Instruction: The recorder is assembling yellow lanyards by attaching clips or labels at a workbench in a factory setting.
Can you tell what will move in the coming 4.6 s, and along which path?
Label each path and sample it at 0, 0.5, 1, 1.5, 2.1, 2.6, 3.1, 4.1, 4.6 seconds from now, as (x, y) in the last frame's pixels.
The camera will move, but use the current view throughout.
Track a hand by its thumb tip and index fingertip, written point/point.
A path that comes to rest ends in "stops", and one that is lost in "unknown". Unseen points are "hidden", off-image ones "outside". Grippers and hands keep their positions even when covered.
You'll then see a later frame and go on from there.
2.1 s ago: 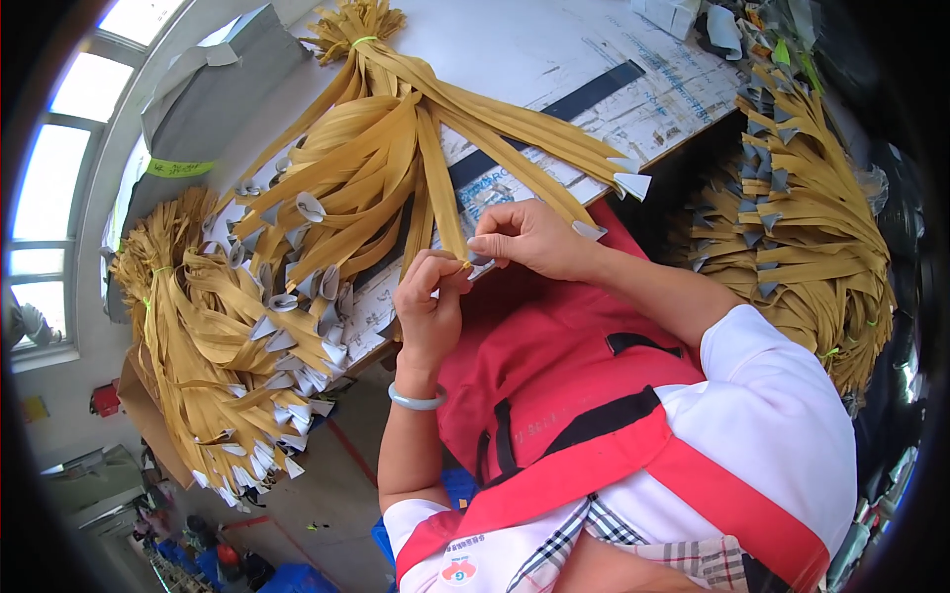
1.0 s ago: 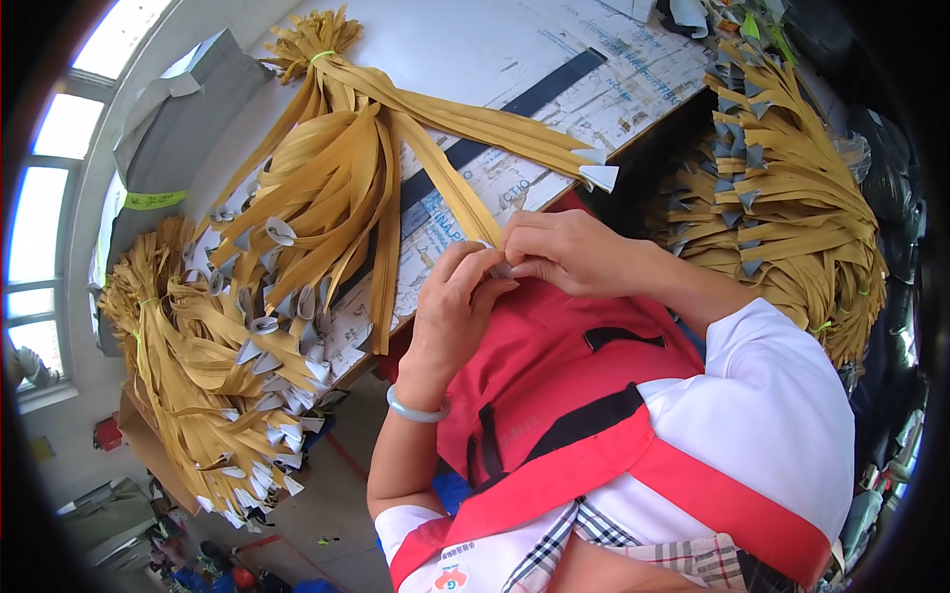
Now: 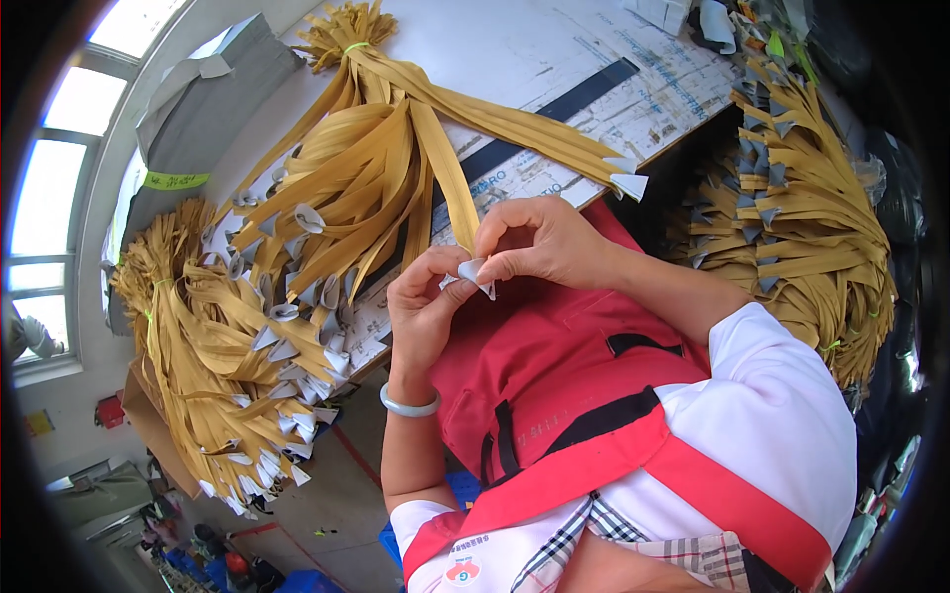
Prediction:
yellow strap with grey tip: (441, 154) (448, 162) (433, 163) (466, 150) (430, 197) (430, 197) hidden hidden hidden
yellow strap with grey tip: hidden hidden hidden hidden (499, 137) (472, 162) (458, 164) (435, 156) (432, 188)
yellow strap with grey tip: hidden hidden hidden hidden hidden (494, 159) (471, 168) stops
left hand: (475, 284)/(468, 277) (470, 281)/(462, 282) (461, 278)/(464, 259) (454, 261)/(459, 253) (376, 316)/(373, 309) (546, 288)/(558, 265) (502, 298)/(498, 290) (463, 274)/(460, 258) (442, 318)/(434, 324)
right hand: (485, 278)/(490, 264) (486, 284)/(492, 275) (480, 268)/(473, 262) (479, 259)/(488, 247) (588, 210)/(592, 188) (561, 281)/(561, 241) (526, 306)/(511, 275) (480, 267)/(483, 259) (503, 278)/(517, 284)

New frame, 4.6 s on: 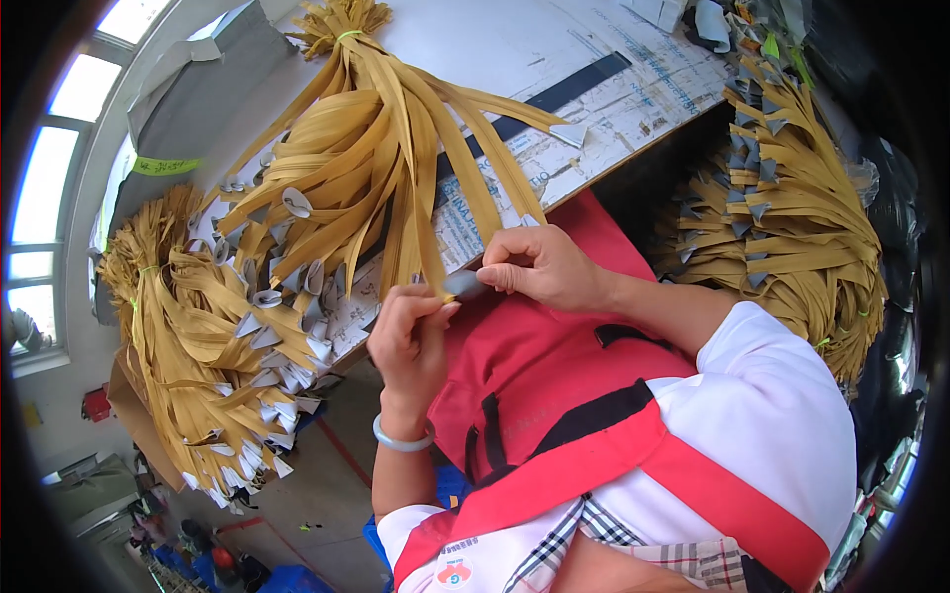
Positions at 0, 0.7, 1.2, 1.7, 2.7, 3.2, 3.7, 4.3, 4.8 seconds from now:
yellow strap with grey tip: (460, 151) (461, 148) (466, 142) (472, 137) (430, 138) (427, 133) (436, 128) (426, 150) (424, 171)
left hand: (427, 301)/(420, 306) (472, 285)/(471, 274) (498, 293)/(500, 283) (513, 296)/(517, 288) (454, 268)/(446, 258) (454, 266)/(442, 261) (439, 252)/(432, 257) (454, 266)/(443, 268) (432, 289)/(429, 278)
right hand: (492, 262)/(505, 269) (508, 283)/(503, 274) (537, 257)/(535, 253) (555, 242)/(557, 237) (475, 278)/(480, 275) (462, 253)/(464, 252) (445, 250)/(450, 237) (470, 238)/(481, 245) (568, 223)/(571, 217)

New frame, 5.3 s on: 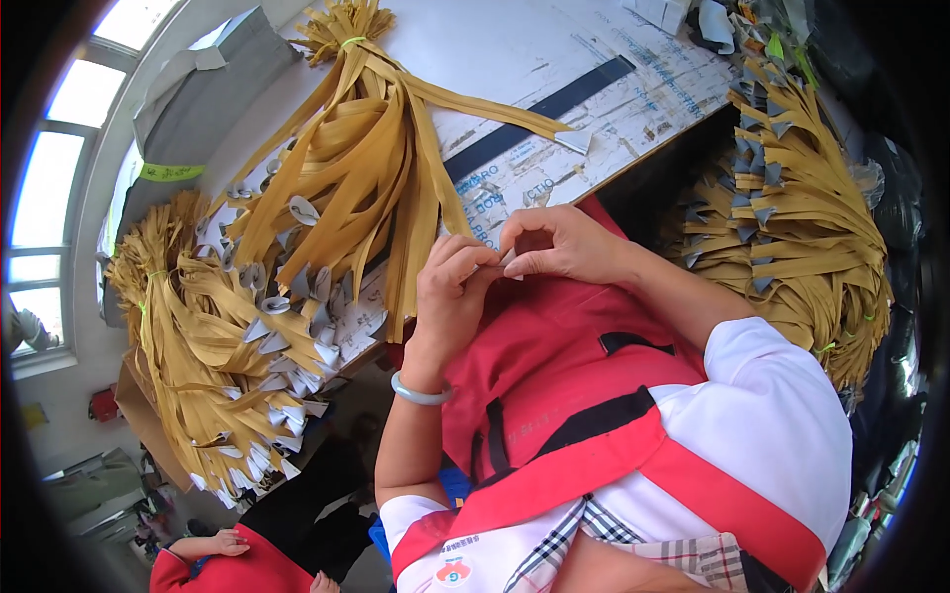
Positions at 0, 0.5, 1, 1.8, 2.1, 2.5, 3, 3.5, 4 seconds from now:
yellow strap with grey tip: (438, 166) (428, 169) (429, 168) (427, 171) (427, 157) (429, 165) (418, 179) hidden hidden
yellow strap with grey tip: (482, 108) (482, 108) (482, 108) (482, 108) (482, 108) (479, 109) (439, 106) (420, 104) (415, 118)
left hand: (493, 269)/(492, 258) (465, 281)/(458, 273) (467, 286)/(461, 276) (452, 268)/(448, 265) (393, 292)/(388, 295) (422, 281)/(421, 276) (504, 211)/(501, 204) (463, 227)/(453, 220) (444, 218)/(435, 218)
right hand: (512, 270)/(509, 257) (482, 290)/(472, 264) (484, 295)/(486, 284) (471, 244)/(481, 252) (498, 235)/(509, 239) (575, 161)/(582, 152) (521, 207)/(517, 197) (476, 230)/(475, 211) (456, 217)/(468, 208)

